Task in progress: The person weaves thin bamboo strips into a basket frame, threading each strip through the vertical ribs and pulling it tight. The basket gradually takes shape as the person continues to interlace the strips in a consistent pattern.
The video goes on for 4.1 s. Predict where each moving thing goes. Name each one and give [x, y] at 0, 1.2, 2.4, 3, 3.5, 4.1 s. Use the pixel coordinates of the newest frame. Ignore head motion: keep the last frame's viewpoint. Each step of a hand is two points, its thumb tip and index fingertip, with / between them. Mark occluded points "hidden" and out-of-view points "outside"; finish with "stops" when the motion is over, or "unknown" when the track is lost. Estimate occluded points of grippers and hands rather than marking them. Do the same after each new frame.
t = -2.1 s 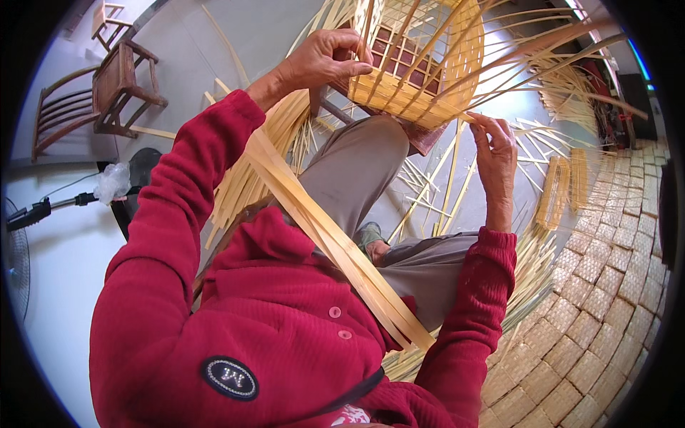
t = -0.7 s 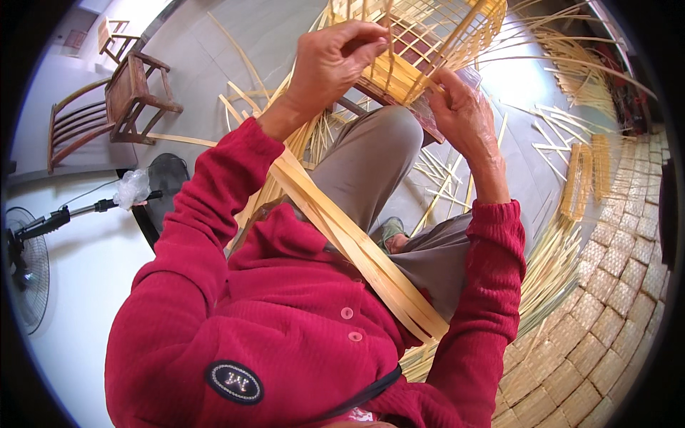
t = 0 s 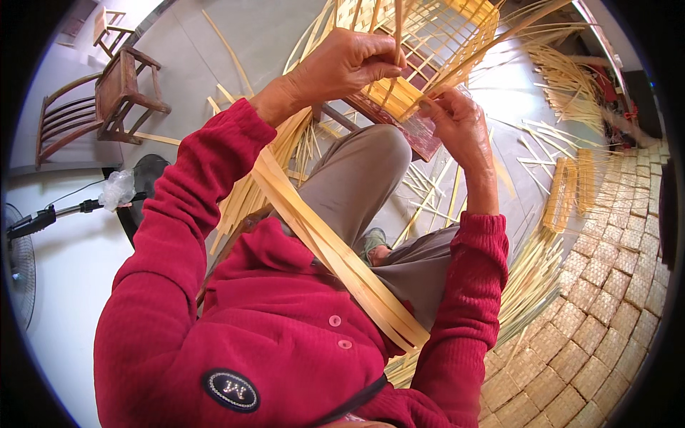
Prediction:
woven bamboo basket: [415, 51] [418, 65] [407, 61] [394, 71] [394, 59] [400, 53]
thin bamboo weaving strip: [428, 101] [421, 105] [512, 153] [490, 149] [392, 110] [401, 97]
left hand: [398, 72]/[400, 65] [401, 65]/[403, 57] [423, 114]/[427, 105] [385, 114]/[394, 111] [379, 109]/[395, 92] [388, 104]/[394, 91]
right hand: [424, 105]/[426, 99] [419, 105]/[418, 109] [438, 118]/[439, 118] [399, 116]/[415, 122] [396, 109]/[400, 111] [400, 97]/[415, 100]

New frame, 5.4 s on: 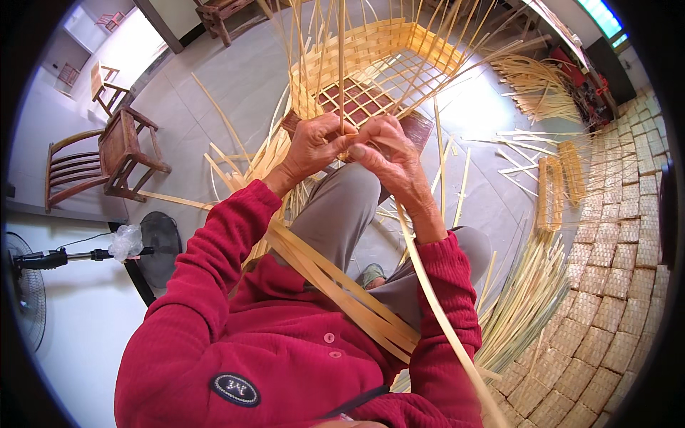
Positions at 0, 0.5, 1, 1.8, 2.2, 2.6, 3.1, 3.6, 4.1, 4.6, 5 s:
woven bamboo basket: [369, 77] [378, 80] [383, 86] [393, 90] [391, 89] [386, 90] [381, 95] [375, 91] [373, 95] [363, 103] [357, 99]
thin bamboo weaving strip: [433, 300] [446, 264] [480, 198] [493, 212] [488, 176] [506, 158] [445, 133] [445, 134] [467, 153] [436, 155] [453, 174]
left hand: [355, 140]/[353, 133] [357, 140]/[353, 135] [351, 138]/[348, 131] [344, 135]/[341, 132] [342, 132]/[338, 131] [333, 134]/[328, 132] [295, 116]/[292, 119] [302, 129]/[307, 99] [307, 122]/[298, 122] [246, 115]/[242, 112] [357, 162]/[372, 151]
right hand: [361, 144]/[365, 143] [403, 126]/[403, 113] [441, 109]/[440, 94] [495, 172]/[478, 167] [486, 186]/[471, 183] [452, 164]/[485, 126] [445, 123]/[436, 124] [449, 134]/[446, 131] [443, 127]/[440, 125] [407, 138]/[409, 142] [399, 151]/[408, 152]

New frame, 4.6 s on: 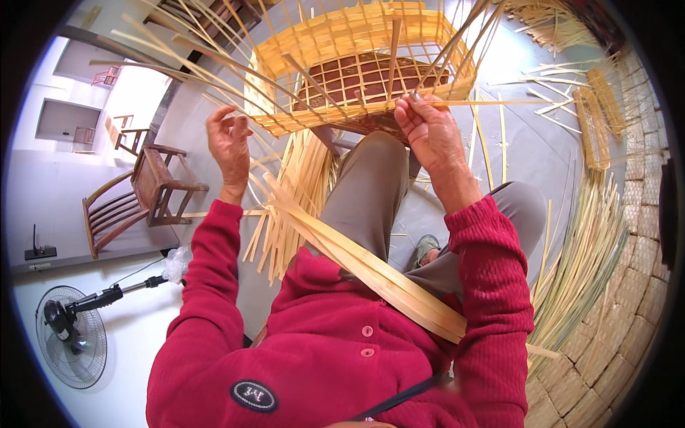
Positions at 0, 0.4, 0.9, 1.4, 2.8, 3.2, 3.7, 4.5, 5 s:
woven bamboo basket: [359, 70] [349, 67] [350, 64] [347, 60] [350, 57] [340, 52] [340, 57] [341, 59] [359, 75]
thin bamboo weaving strip: [455, 103] [477, 118] [469, 138] [478, 232] [519, 148] [493, 208] [525, 197] [502, 91] [439, 114]
left hand: [245, 118]/[241, 116] [370, 131]/[380, 116] [379, 109]/[377, 103] [387, 95]/[381, 91] [414, 106]/[409, 96] [413, 107]/[405, 95] [413, 104]/[404, 95] [387, 80]/[389, 76] [327, 95]/[329, 81]
right hand: [417, 92]/[421, 96] [414, 108]/[423, 108] [414, 110]/[415, 94] [413, 88]/[409, 88] [467, 113]/[462, 105] [414, 98]/[420, 64] [469, 74]/[480, 50] [468, 95]/[494, 67] [430, 123]/[419, 110]

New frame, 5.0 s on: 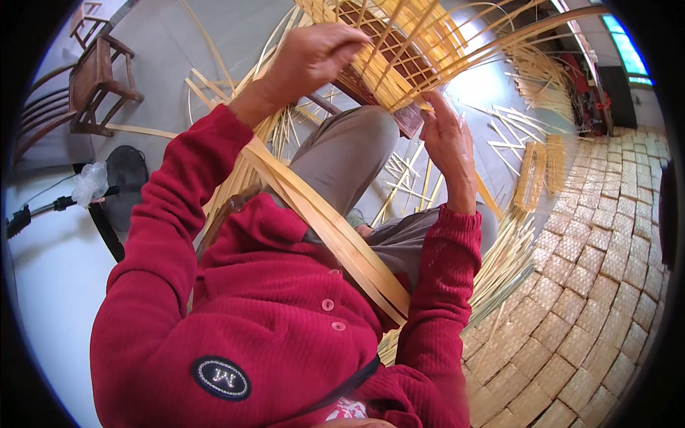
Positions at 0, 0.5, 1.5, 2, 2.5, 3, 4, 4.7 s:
woven bamboo basket: [396, 45] [401, 46] [402, 48] [402, 50] [402, 59] [393, 18] [393, 10] [395, 12]
thin bamboo weaving strip: [439, 112] [431, 111] [488, 153] [497, 113] [489, 93] [453, 72] [437, 156] [459, 129]
left hand: [362, 46]/[372, 35] [407, 53]/[406, 44] [398, 92]/[405, 86] [397, 93]/[406, 89] [390, 83]/[405, 73] [361, 63]/[361, 59] [372, 70]/[371, 66] [374, 67]/[371, 64]
right hand: [427, 115]/[423, 100] [425, 117]/[417, 102] [417, 104]/[420, 102] [417, 91]/[427, 92] [412, 84]/[421, 85] [404, 84]/[401, 83] [457, 64]/[446, 50] [478, 63]/[479, 42]

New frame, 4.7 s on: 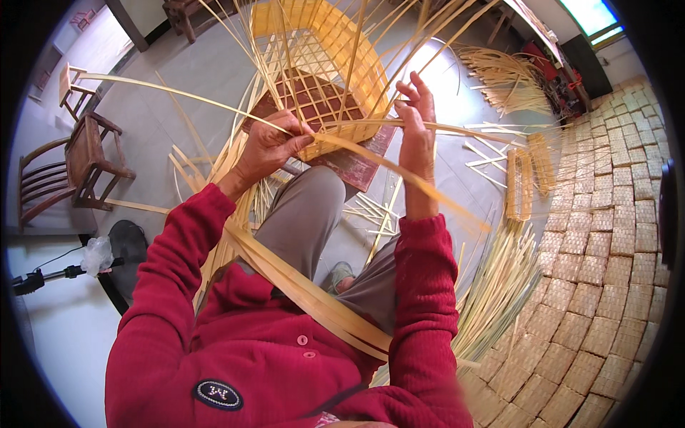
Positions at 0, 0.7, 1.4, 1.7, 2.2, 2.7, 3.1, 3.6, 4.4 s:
woven bamboo basket: [319, 77] [315, 82] [320, 88] [320, 89] [310, 92] [308, 100] [294, 108] [314, 96] [328, 78]
thin bamboo weaving strip: [405, 174] [386, 71] [370, 121] [370, 128] [404, 103] [409, 114] [313, 130] [330, 131] [413, 148]
left hand: [311, 137]/[308, 135] [307, 133]/[306, 132] [265, 111]/[264, 111] [254, 96]/[256, 82] [308, 144]/[313, 134] [296, 149]/[301, 143] [294, 142]/[303, 129] [297, 140]/[295, 131] [287, 125]/[288, 120]
right hand: [406, 103]/[407, 79] [447, 112]/[425, 116] [372, 125]/[373, 119] [372, 134]/[370, 129] [329, 148]/[326, 143] [316, 142]/[335, 139] [314, 131]/[322, 128] [324, 135]/[331, 129] [329, 135]/[326, 122]

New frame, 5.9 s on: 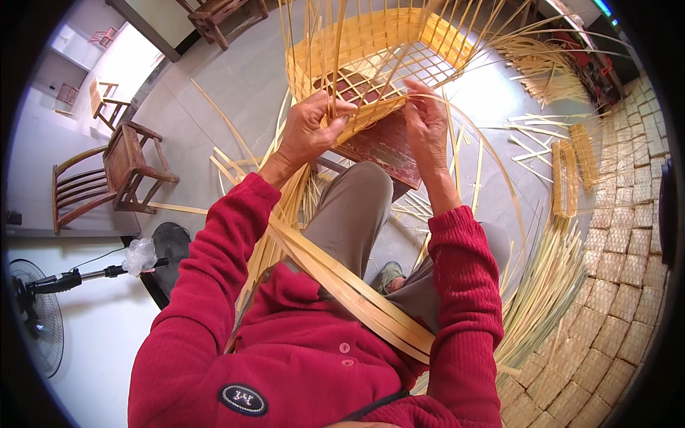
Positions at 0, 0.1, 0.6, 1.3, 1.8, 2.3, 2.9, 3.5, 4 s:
woven bamboo basket: [375, 66] [376, 67] [376, 77] [375, 92] [375, 92] [375, 92] [375, 92] [375, 92] [374, 84]
thin bamboo weaving strip: [487, 144] [470, 157] [437, 162] [363, 262] stops
flat bamboo strip: hidden hidden hidden [340, 274] [407, 185] [477, 184] [411, 179] [522, 387] [557, 241]
left hand: [343, 118]/[352, 109] [340, 117]/[349, 109] [307, 118]/[314, 104] [277, 231]/[283, 217] [303, 174]/[307, 157] [285, 153]/[293, 138] [328, 159]/[335, 151] [399, 170]/[405, 122] [473, 110]/[472, 71]
right hand: [406, 103]/[406, 89] [404, 105]/[399, 92] [395, 107]/[388, 96] [372, 297]/[380, 288] [478, 215]/[491, 212] [512, 191]/[513, 188] [572, 290]/[577, 289] [578, 354]/[573, 359] [613, 208]/[610, 200]

